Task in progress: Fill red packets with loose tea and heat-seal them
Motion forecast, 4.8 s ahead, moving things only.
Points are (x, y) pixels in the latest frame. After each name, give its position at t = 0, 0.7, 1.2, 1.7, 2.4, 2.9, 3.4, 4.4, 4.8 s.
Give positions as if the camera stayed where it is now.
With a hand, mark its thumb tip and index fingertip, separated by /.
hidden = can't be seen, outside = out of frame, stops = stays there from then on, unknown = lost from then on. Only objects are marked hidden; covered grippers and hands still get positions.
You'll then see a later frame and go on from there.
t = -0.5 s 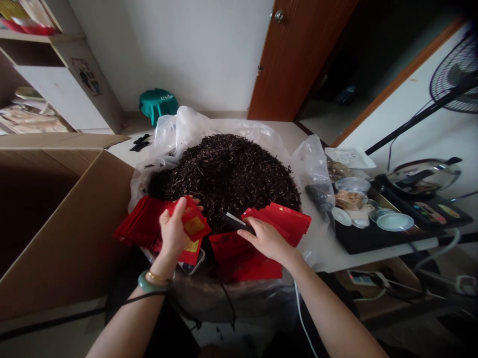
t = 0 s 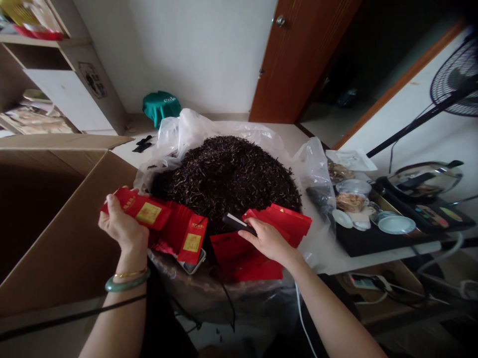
black handheld heat sealer: (243, 225) (228, 237) (230, 235) (232, 235) (239, 239) (247, 239) stops
red packet with gold label: (142, 209) (128, 204) (117, 211) stops
red packet with gold label: (193, 239) (193, 239) (193, 239) (193, 240) (193, 241) (190, 242) (193, 243) (199, 237) (201, 228)
left hand: (107, 195)/(116, 197) (55, 217)/(58, 207) (138, 199)/(134, 188) (217, 228)/(223, 219) (199, 216)/(205, 210) (190, 221)/(188, 213) (201, 234)/(192, 235) (199, 247)/(195, 219) (205, 233)/(203, 213)
right hand: (239, 230)/(242, 227) (243, 233)/(244, 228) (240, 234)/(241, 229) (240, 244)/(243, 231) (245, 245)/(248, 233) (246, 240)/(248, 229) (245, 241)/(246, 226) (241, 232)/(240, 223) (242, 231)/(239, 225)

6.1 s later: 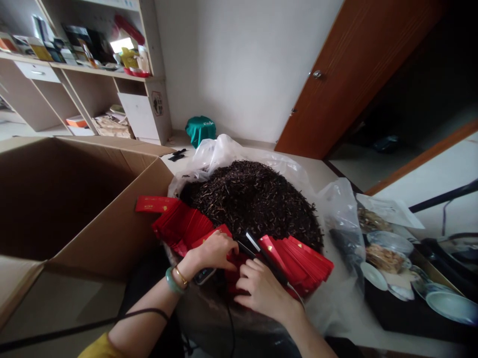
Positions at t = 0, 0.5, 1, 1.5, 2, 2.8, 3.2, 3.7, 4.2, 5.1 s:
red packet with gold label: hidden (236, 270) (235, 270) (235, 270) (235, 269) (246, 257) (245, 259) (244, 263) (243, 265) (242, 271)
left hand: (236, 268)/(237, 257) (236, 255)/(240, 255) (237, 256)/(240, 254) (236, 256)/(240, 254) (236, 256)/(241, 254) (247, 239)/(250, 257) (249, 255)/(249, 260) (248, 256)/(244, 263) stops
right hand: (235, 297)/(239, 293) (243, 273)/(240, 277) (244, 275)/(241, 279) (245, 272)/(241, 278) (246, 278)/(244, 286) (261, 254)/(262, 258) (260, 251)/(260, 240) (258, 252)/(258, 232) (256, 252)/(256, 233) (257, 252)/(249, 239)

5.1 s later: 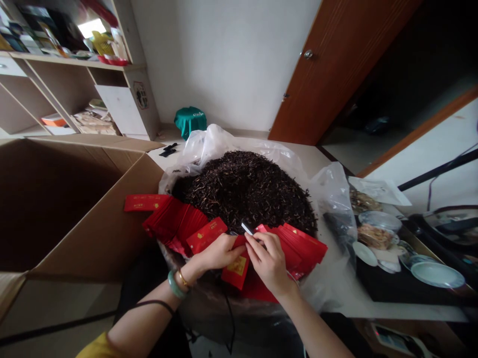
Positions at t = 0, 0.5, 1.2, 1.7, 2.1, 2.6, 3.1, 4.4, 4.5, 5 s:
red packet with gold label: (237, 263) (232, 263) (228, 265) (239, 246) (239, 246) (235, 256) (234, 254) (247, 257) (247, 257) (240, 254)
left hand: (243, 247)/(238, 255) (241, 247)/(239, 255) (241, 249)/(242, 252) (245, 245)/(244, 243) (244, 233)/(230, 247) (245, 241)/(239, 251) (244, 236)/(239, 244) (247, 247)/(245, 254) (246, 247)/(245, 254) (241, 240)/(242, 245)
right hand: (251, 243)/(242, 231) (248, 243)/(246, 246) (248, 243)/(245, 247) (257, 240)/(255, 243) (261, 238)/(254, 235) (256, 242)/(248, 242) (256, 243)/(249, 243) (240, 261)/(240, 272) (240, 259)/(240, 271) (243, 252)/(239, 261)

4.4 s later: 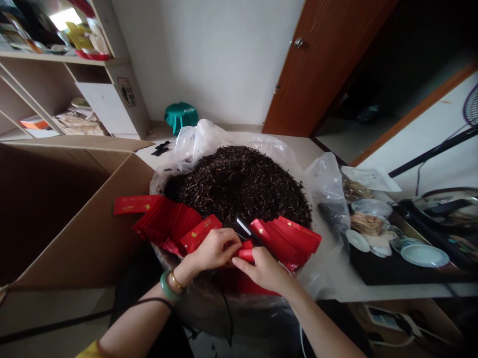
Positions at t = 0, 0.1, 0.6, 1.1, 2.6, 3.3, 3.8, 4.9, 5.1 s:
red packet with gold label: (240, 254) (240, 254) (234, 251) (235, 252) (243, 242) (240, 243) (236, 238) (230, 231) (228, 229)
left hand: (240, 243)/(239, 251) (240, 244)/(239, 251) (234, 237)/(235, 242) (235, 240)/(233, 246) (239, 248)/(247, 227) (242, 249)/(249, 232) (239, 245)/(244, 228) (233, 237)/(236, 220) (230, 235)/(233, 218)
right hand: (233, 258)/(235, 269) (234, 256)/(234, 268) (237, 249)/(233, 257) (234, 257)/(224, 257) (239, 252)/(232, 244) (243, 247)/(229, 241) (247, 241)/(233, 233) (251, 218)/(250, 208) (241, 217)/(243, 206)

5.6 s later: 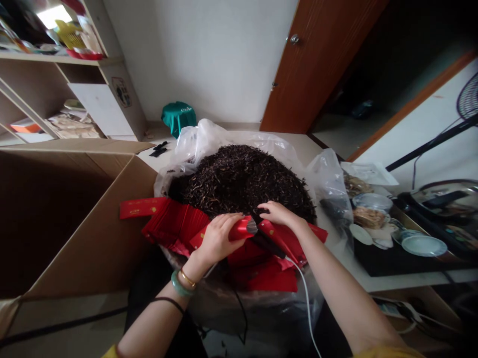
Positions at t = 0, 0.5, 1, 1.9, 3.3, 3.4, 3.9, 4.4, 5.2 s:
red packet with gold label: (240, 230) (241, 230) (242, 229) (237, 222) (234, 220) (234, 220) (234, 220) (239, 222) (237, 228)
pinch of dark tea leaves: hidden hidden (256, 211) (270, 190) (243, 210) (243, 210) (244, 210) (247, 213) (237, 221)
left hand: (244, 234)/(245, 219) (244, 234)/(247, 220) (243, 235)/(247, 218) (242, 227)/(237, 211) (241, 223)/(234, 208) (241, 223)/(234, 208) (241, 224)/(236, 209) (244, 224)/(239, 211) (244, 228)/(235, 214)
right hand: (261, 215)/(256, 208) (259, 219)/(255, 209) (258, 219)/(253, 210) (264, 193)/(264, 188) (247, 214)/(238, 209) (247, 214)/(238, 208) (252, 208)/(242, 207) (268, 204)/(260, 203) (246, 229)/(240, 229)

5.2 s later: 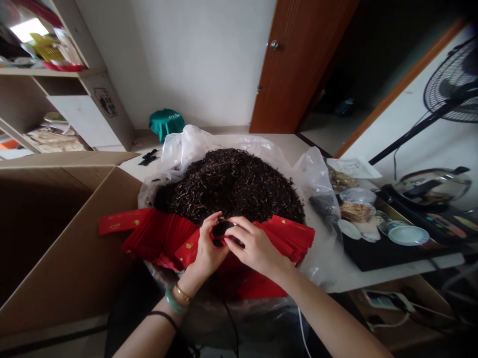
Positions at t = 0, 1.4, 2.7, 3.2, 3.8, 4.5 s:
black handheld heat sealer: (254, 247) (254, 247) (254, 247) (254, 247) (254, 247) (244, 230)
red packet with gold label: (220, 236) (226, 252) (227, 241) (226, 242) (227, 250) (229, 247)
left hand: (229, 235)/(218, 222) (224, 230)/(223, 229) (228, 233)/(227, 226) (224, 229)/(225, 231) (236, 242)/(233, 235) (238, 247)/(234, 235)
right hand: (229, 237)/(223, 238) (229, 228)/(232, 233) (234, 229)/(232, 230) (233, 228)/(230, 217) (232, 227)/(233, 229) (234, 237)/(239, 237)

